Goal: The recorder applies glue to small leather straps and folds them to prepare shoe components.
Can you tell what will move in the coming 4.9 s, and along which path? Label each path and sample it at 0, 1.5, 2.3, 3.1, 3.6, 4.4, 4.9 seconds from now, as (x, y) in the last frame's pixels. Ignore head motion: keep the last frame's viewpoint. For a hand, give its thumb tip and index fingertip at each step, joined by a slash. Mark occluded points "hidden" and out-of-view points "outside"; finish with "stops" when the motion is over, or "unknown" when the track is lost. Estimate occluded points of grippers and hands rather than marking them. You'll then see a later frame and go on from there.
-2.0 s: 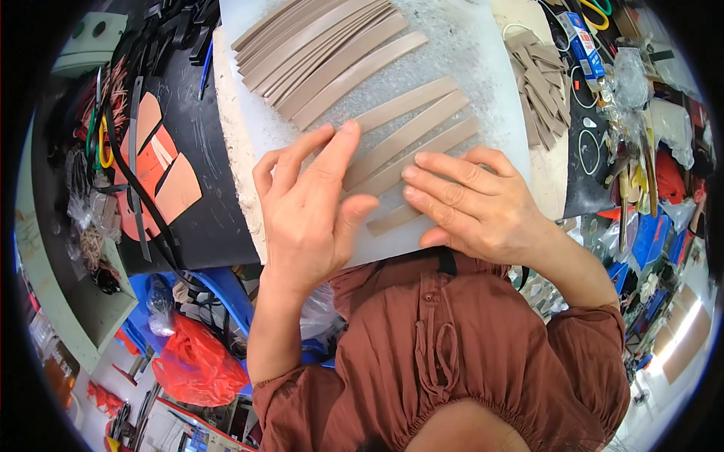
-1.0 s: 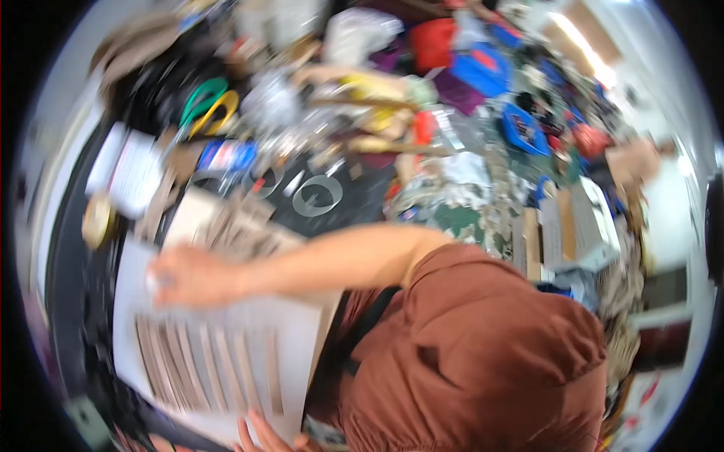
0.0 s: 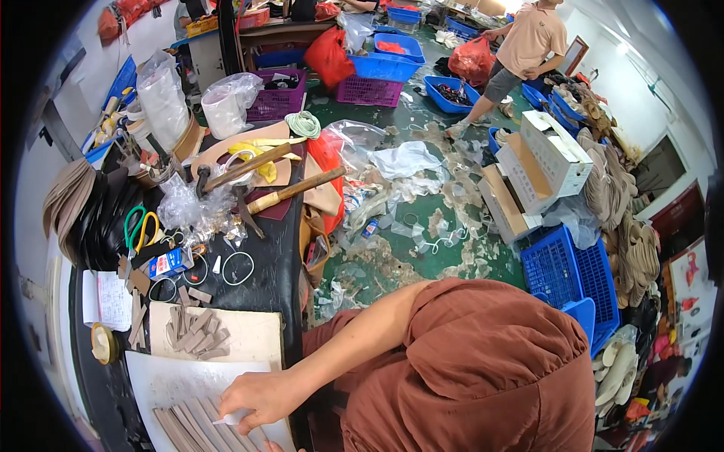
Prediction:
small white glue bottle: (232, 417) (252, 426) (249, 363) (248, 366) (250, 396) (248, 398) (233, 406)
left hand: (298, 448)/(268, 442) outside outside/(257, 451) (311, 423)/(264, 426) (323, 434)/(289, 435) (315, 437)/(286, 435) (298, 435)/(266, 439)
right hand: (248, 436)/(235, 419) (260, 442)/(245, 427) (260, 376)/(236, 369) (262, 376)/(241, 367) (265, 380)/(240, 397) (270, 387)/(241, 397) (254, 396)/(227, 404)

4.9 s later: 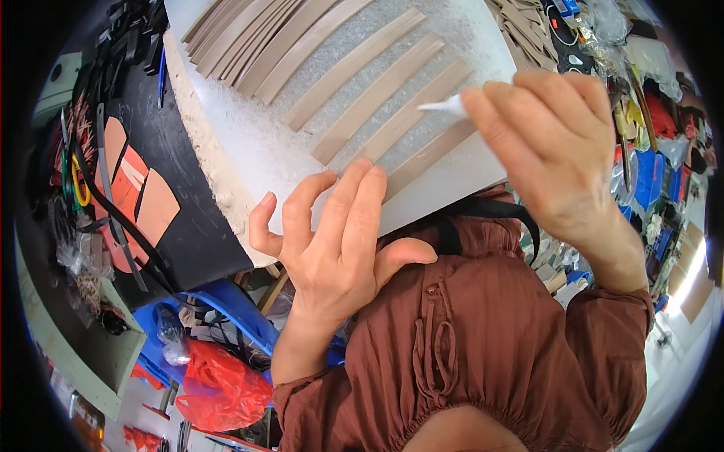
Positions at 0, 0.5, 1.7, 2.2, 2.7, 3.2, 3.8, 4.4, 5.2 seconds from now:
small white glue bottle: (455, 106) (445, 121) (430, 85) (426, 47) (401, 52) (406, 52) outside hidden hidden
beige leather strap: (428, 156) (428, 156) (428, 156) (428, 156) (428, 156) (428, 156) (428, 156) (432, 159) (444, 164)
left hand: (439, 247)/(365, 169) (438, 247)/(367, 169) (427, 228)/(354, 150) (413, 220)/(340, 137) (403, 186)/(325, 113) (398, 183)/(329, 114) (346, 173)/(312, 142) (378, 202)/(368, 186) (416, 181)/(422, 175)
right hand: (500, 156)/(471, 99) (498, 165)/(464, 107) (481, 125)/(444, 74) (478, 73)/(442, 28) (461, 78)/(417, 39) (463, 68)/(425, 34) outside (486, 124)/(481, 110) (473, 162)/(461, 142)

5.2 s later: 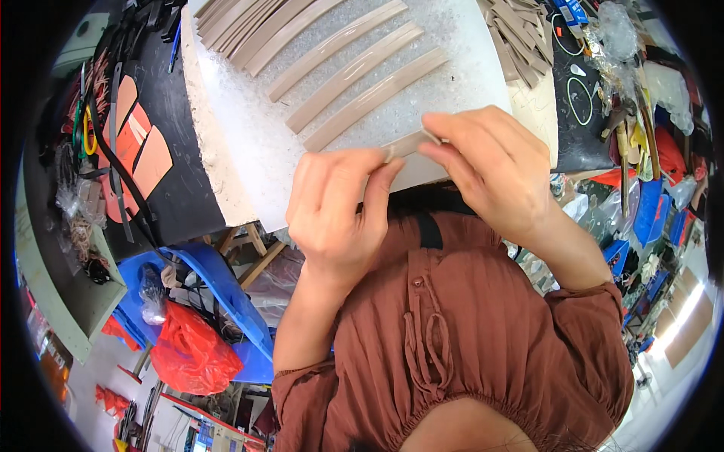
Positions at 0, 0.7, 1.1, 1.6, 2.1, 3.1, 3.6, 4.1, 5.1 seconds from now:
beige leather strap: (376, 96) (376, 96) (376, 96) (376, 96) (376, 96) (392, 112) (389, 113) (390, 114) (383, 118)
beige leather strap: (352, 72) (352, 72) (352, 72) (352, 72) (352, 72) (352, 72) (352, 72) (352, 72) (360, 85)
left hand: (384, 162)/(385, 154) (367, 189)/(388, 150) (367, 191)/(384, 149) (373, 200)/(388, 158) (327, 160)/(344, 138) (359, 150)/(373, 114) (359, 159)/(375, 116) (365, 162)/(372, 126) (310, 131)/(303, 116)
right hand: (444, 150)/(429, 126) (447, 166)/(412, 132) (440, 173)/(418, 136) (433, 180)/(418, 151) (460, 144)/(422, 113) (449, 130)/(409, 95) (442, 141)/(404, 99) (431, 145)/(411, 110) (431, 55)/(416, 36)

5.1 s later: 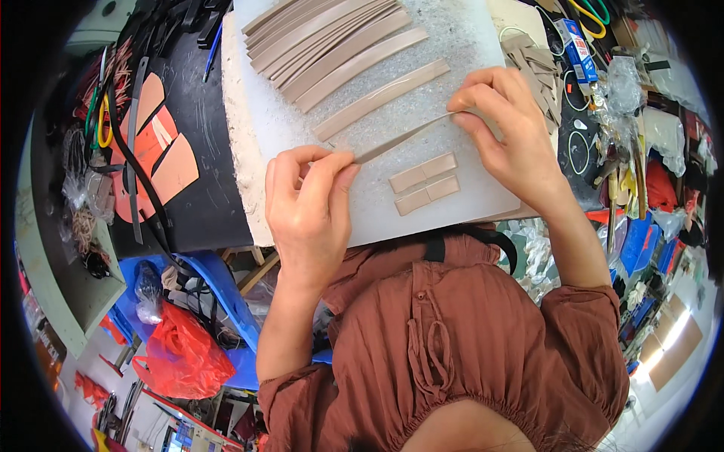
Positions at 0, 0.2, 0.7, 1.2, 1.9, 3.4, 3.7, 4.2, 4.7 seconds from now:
beige leather strap: (381, 97) (381, 97) (381, 97) (381, 97) (381, 97) (401, 98) (398, 104) stops
left hand: (347, 168)/(344, 154) (364, 163)/(360, 157) (378, 171)/(401, 140) (378, 169)/(403, 140) (380, 183)/(396, 150) (370, 113)/(366, 104) (359, 130)/(376, 107) (362, 141)/(380, 106) (362, 143)/(384, 105)
right hand: (462, 113)/(453, 96) (467, 128)/(457, 110) (455, 158)/(422, 129) (450, 166)/(419, 130) (437, 169)/(433, 155) (439, 106)/(434, 85) (451, 126)/(417, 93) (449, 131)/(409, 93) (441, 138)/(413, 98)

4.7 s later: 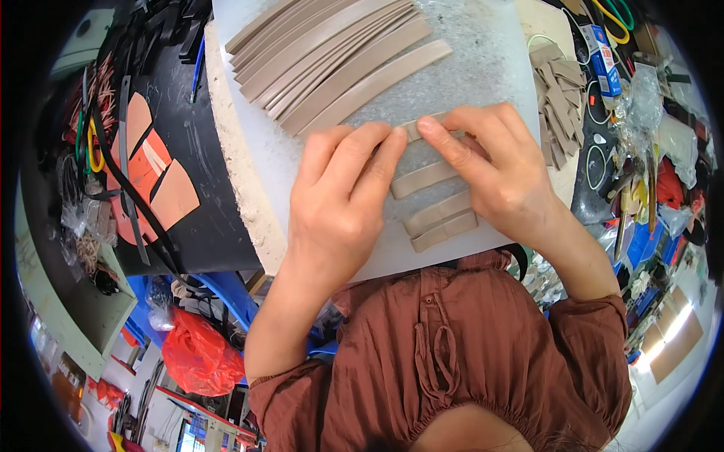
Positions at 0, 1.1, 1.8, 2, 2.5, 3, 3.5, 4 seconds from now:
small white glue bottle: outside outside (536, 59) (515, 106) (453, 125) (479, 139) (459, 126) (486, 165)
left hand: (374, 171)/(398, 132) (363, 170)/(389, 131) (326, 197)/(348, 171) (344, 188)/(371, 162) (361, 179)/(381, 156) (356, 183)/(380, 162) (357, 175)/(388, 158) (364, 201)/(394, 189)
right hand: (459, 164)/(430, 123) (459, 139)/(442, 113) (500, 76)/(500, 32) (502, 122)/(506, 83) (510, 154)/(476, 107) (531, 169)/(504, 128) (511, 156)/(477, 110) (531, 187)/(504, 151)

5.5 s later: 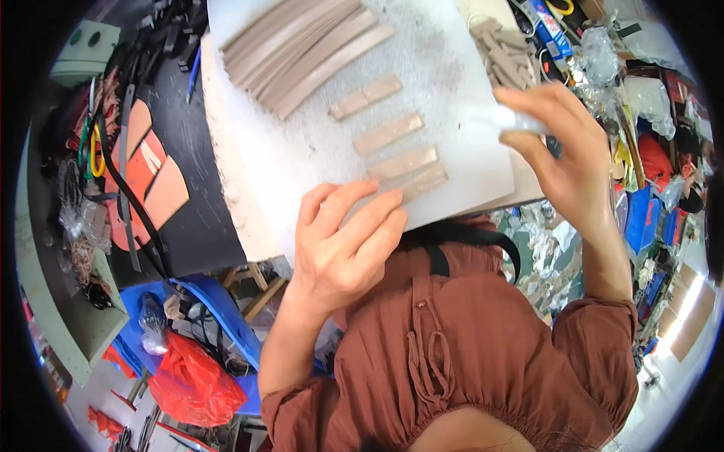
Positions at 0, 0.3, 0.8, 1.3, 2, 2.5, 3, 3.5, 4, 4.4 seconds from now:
small white glue bottle: (506, 120) outside outside hidden hidden hidden hidden hidden hidden hidden
short beige leather piece: hidden hidden hidden (491, 152) (432, 197) (419, 202) (420, 202) (417, 199) (420, 204) (421, 196)
left hand: (379, 226)/(393, 211) (372, 225)/(389, 206) (382, 217)/(390, 204) (385, 214)/(386, 203) (390, 222)/(381, 202) (390, 221)/(381, 202) (390, 221)/(384, 202) (380, 224)/(410, 200) (403, 249)/(411, 207) (400, 227)/(415, 203)
right hand: (510, 139)/(500, 100) outside (526, 91)/(535, 79) (515, 151)/(509, 144) (470, 194)/(470, 178) (446, 203)/(444, 181) (444, 200)/(441, 166) (456, 209)/(437, 195) (456, 224)/(441, 200) (481, 176)/(471, 156)

